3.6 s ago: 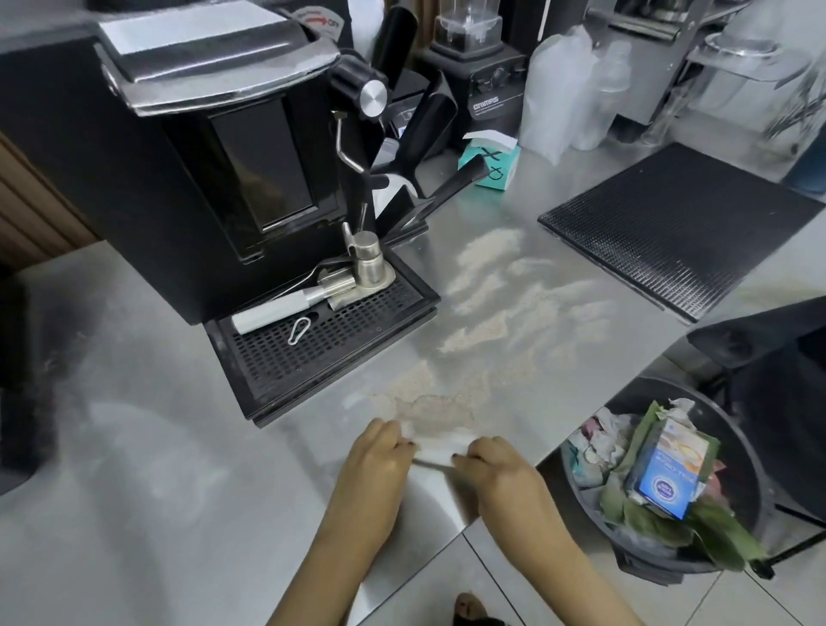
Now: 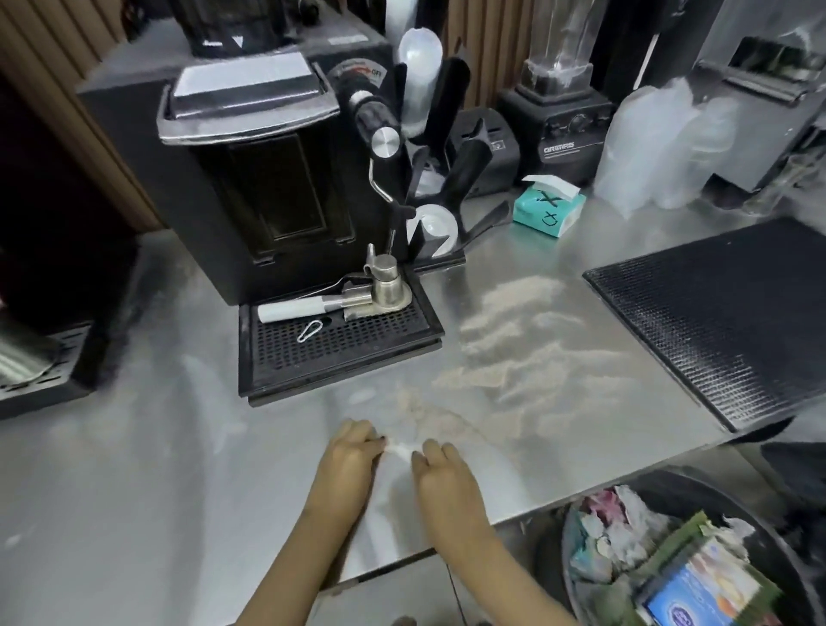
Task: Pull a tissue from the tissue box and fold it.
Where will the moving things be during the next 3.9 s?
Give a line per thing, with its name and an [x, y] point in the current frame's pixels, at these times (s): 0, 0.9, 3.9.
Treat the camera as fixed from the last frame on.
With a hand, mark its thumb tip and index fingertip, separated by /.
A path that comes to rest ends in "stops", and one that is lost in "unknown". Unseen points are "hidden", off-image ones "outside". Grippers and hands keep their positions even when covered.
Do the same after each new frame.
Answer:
folded white tissue: [399, 453] [428, 403] [484, 418]
left hand: [372, 441]/[375, 460] [410, 389]/[407, 398] [451, 417]/[456, 424]
right hand: [426, 497]/[420, 505] [429, 451]/[428, 462] unknown

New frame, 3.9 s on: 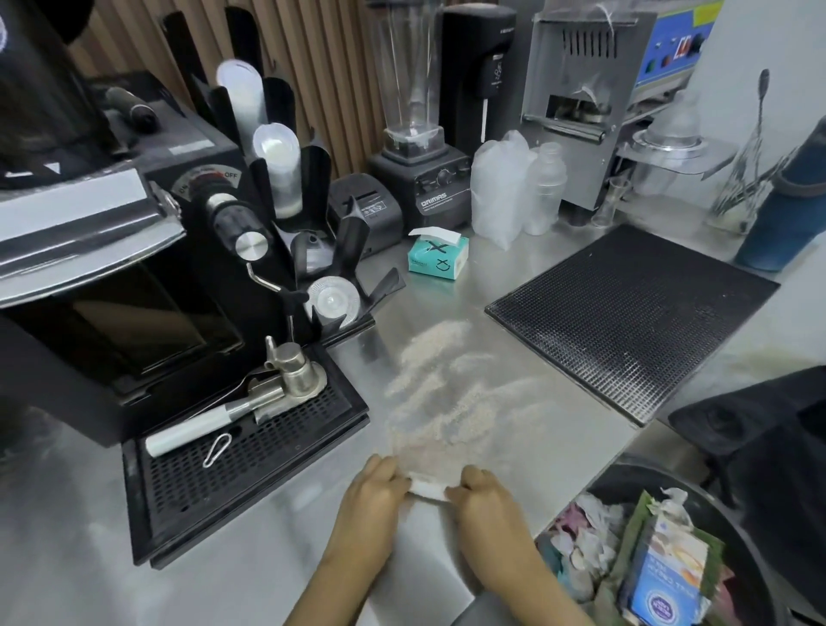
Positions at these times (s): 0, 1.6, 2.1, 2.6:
folded white tissue: [429, 488] [426, 504] [453, 434] [445, 308]

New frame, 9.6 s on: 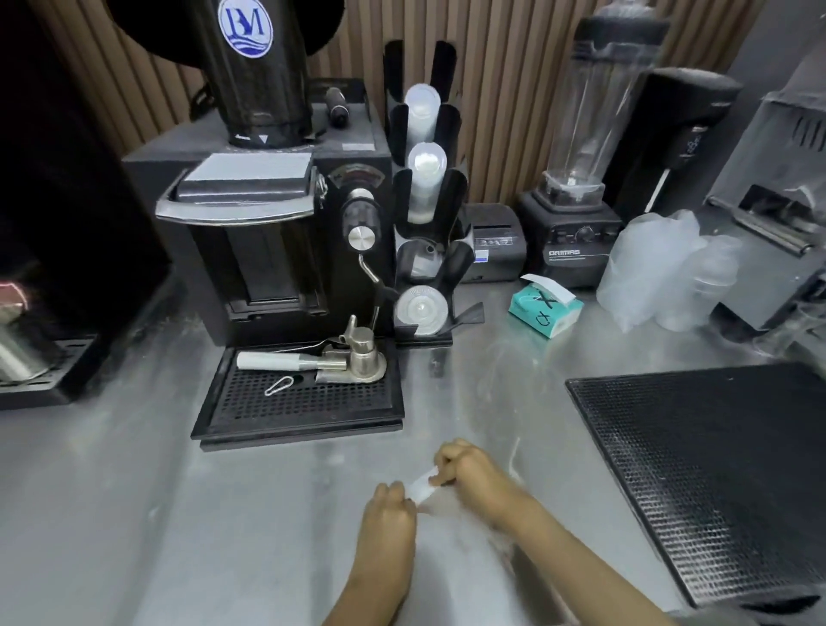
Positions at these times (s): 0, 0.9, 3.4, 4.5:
folded white tissue: [422, 487] [477, 495] [520, 450] [484, 507]
left hand: [418, 580]/[413, 552] [465, 536]/[474, 533] [504, 465]/[501, 460] [449, 541]/[459, 538]
right hand: [438, 482]/[446, 482] [486, 491]/[493, 482] [535, 449]/[540, 450] [509, 499]/[506, 498]

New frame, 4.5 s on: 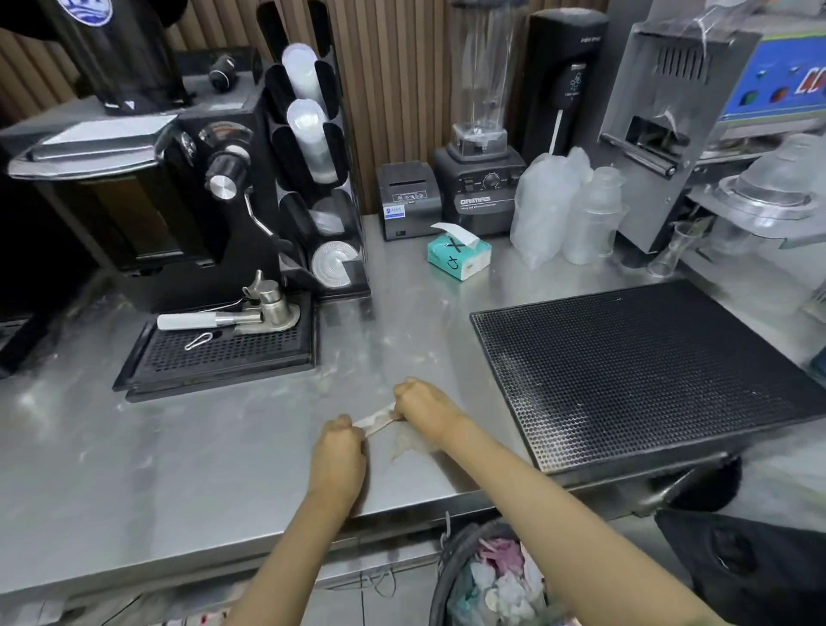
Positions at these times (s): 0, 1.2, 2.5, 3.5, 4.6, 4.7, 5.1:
folded white tissue: [377, 421] [387, 423] [416, 417] [462, 411] [456, 439] [461, 434] [453, 401]
left hand: [341, 449]/[353, 447] [353, 447]/[361, 439] [389, 443]/[400, 440] [431, 418]/[434, 421] [464, 511]/[469, 497] [453, 470]/[463, 470] [433, 421]/[439, 433]
right hand: [400, 413]/[399, 414] [410, 409]/[403, 415] [449, 410]/[434, 410] [492, 407]/[484, 408] [469, 424]/[472, 422] [478, 415]/[479, 413] [471, 392]/[471, 387]

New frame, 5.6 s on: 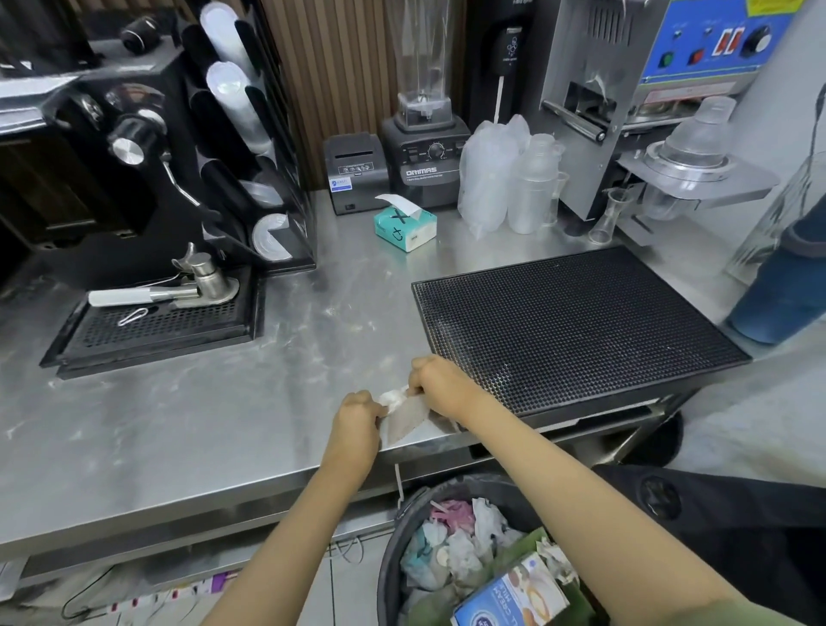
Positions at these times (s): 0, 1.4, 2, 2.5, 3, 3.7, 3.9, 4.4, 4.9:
folded white tissue: [395, 398] [379, 388] [434, 430] [434, 467] [508, 512] [510, 498] [505, 495] [503, 470] [463, 478]
left hand: [367, 415]/[385, 412] [355, 407]/[358, 412] [390, 441]/[403, 436] [395, 468]/[413, 467] [470, 511]/[473, 505] [468, 485]/[483, 493] [460, 480]/[472, 486] [477, 448]/[481, 430] [437, 450]/[432, 468]
right hand: [425, 389]/[418, 393] [403, 385]/[406, 388] [477, 434]/[454, 426] [472, 463]/[451, 453] [543, 516]/[542, 508] [543, 496]/[534, 497] [550, 497]/[538, 499] [526, 485]/[527, 487] [463, 488]/[454, 474]

